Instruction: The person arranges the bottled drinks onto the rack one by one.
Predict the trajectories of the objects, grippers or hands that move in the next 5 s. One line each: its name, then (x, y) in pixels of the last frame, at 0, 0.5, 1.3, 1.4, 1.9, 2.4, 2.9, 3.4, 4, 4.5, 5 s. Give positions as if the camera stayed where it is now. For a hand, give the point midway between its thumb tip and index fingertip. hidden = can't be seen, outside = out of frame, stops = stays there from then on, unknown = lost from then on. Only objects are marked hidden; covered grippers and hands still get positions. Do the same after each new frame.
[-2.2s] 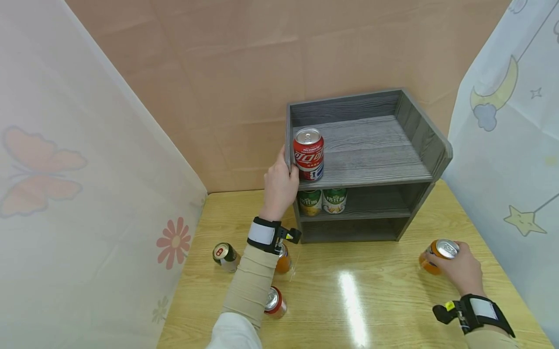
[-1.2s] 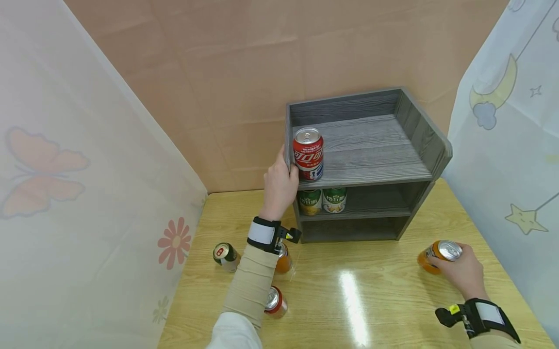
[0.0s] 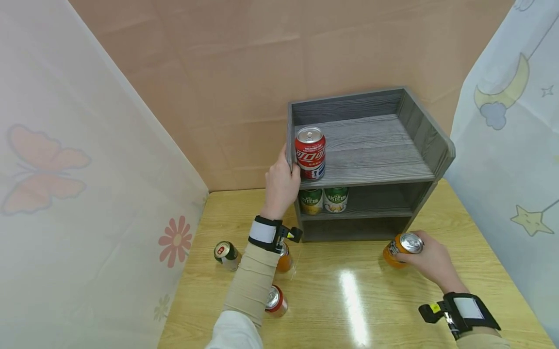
orange soda can: (403, 249) (381, 244) (353, 234) (348, 231) (336, 229) (329, 227) (325, 227) (322, 227) (316, 229) stops
right hand: (410, 249) (390, 244) (364, 234) (359, 230) (346, 228) (335, 228) (330, 226) (326, 222) stops

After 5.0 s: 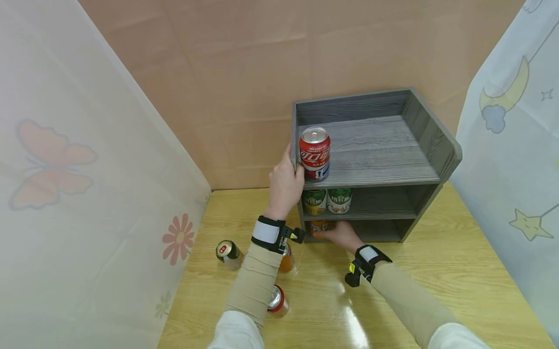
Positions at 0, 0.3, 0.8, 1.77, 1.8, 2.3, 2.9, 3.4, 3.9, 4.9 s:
left hand: (300, 152) (300, 151) (300, 152) (300, 152) (300, 152) (300, 153) (301, 154) (302, 157) (291, 165) (296, 235)
right hand: (326, 222) (335, 228) (353, 232) (463, 163) (463, 162) (445, 163) stops

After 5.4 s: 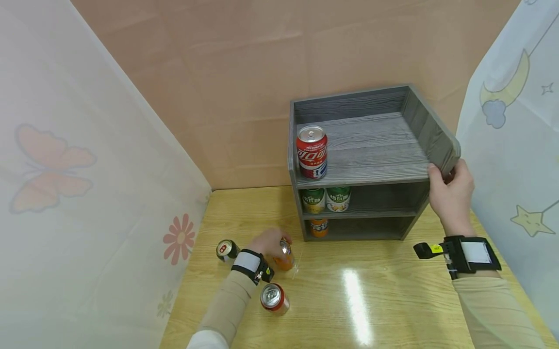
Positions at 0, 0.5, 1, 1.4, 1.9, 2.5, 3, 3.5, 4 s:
orange soda can: (285, 255) (285, 256) (288, 255) (293, 256) (318, 252) (338, 239) (344, 234) (344, 232) (346, 229)
left hand: (294, 256) (290, 259) (292, 257) (300, 253) (325, 254) (344, 242) (352, 237) (351, 234) (351, 229)

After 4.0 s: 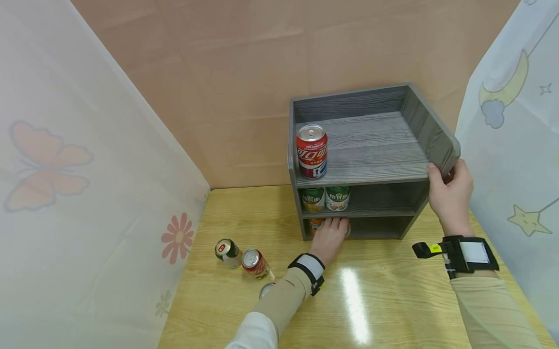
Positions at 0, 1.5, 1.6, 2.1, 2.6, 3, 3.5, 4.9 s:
left hand: (350, 228) (346, 225) (346, 225) (349, 224) (349, 225) (350, 219) (351, 232) (283, 246)

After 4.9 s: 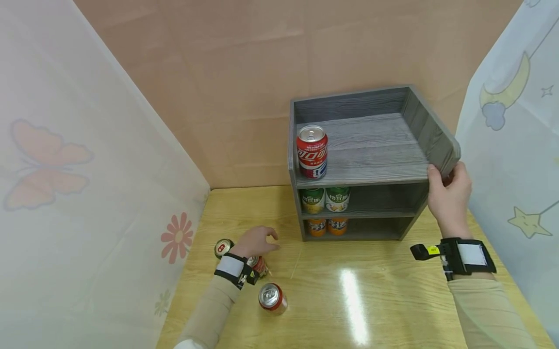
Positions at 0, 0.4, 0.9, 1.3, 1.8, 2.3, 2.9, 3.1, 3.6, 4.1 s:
red cola can with yellow and black band: (259, 267) (259, 267) (259, 265) (261, 263) (270, 252) (282, 242) (302, 231) (311, 228) (330, 212) (340, 177)
left hand: (283, 246) (266, 261) (262, 271) (264, 266) (274, 255) (287, 243) (309, 236) (319, 233) (338, 214) (345, 188)

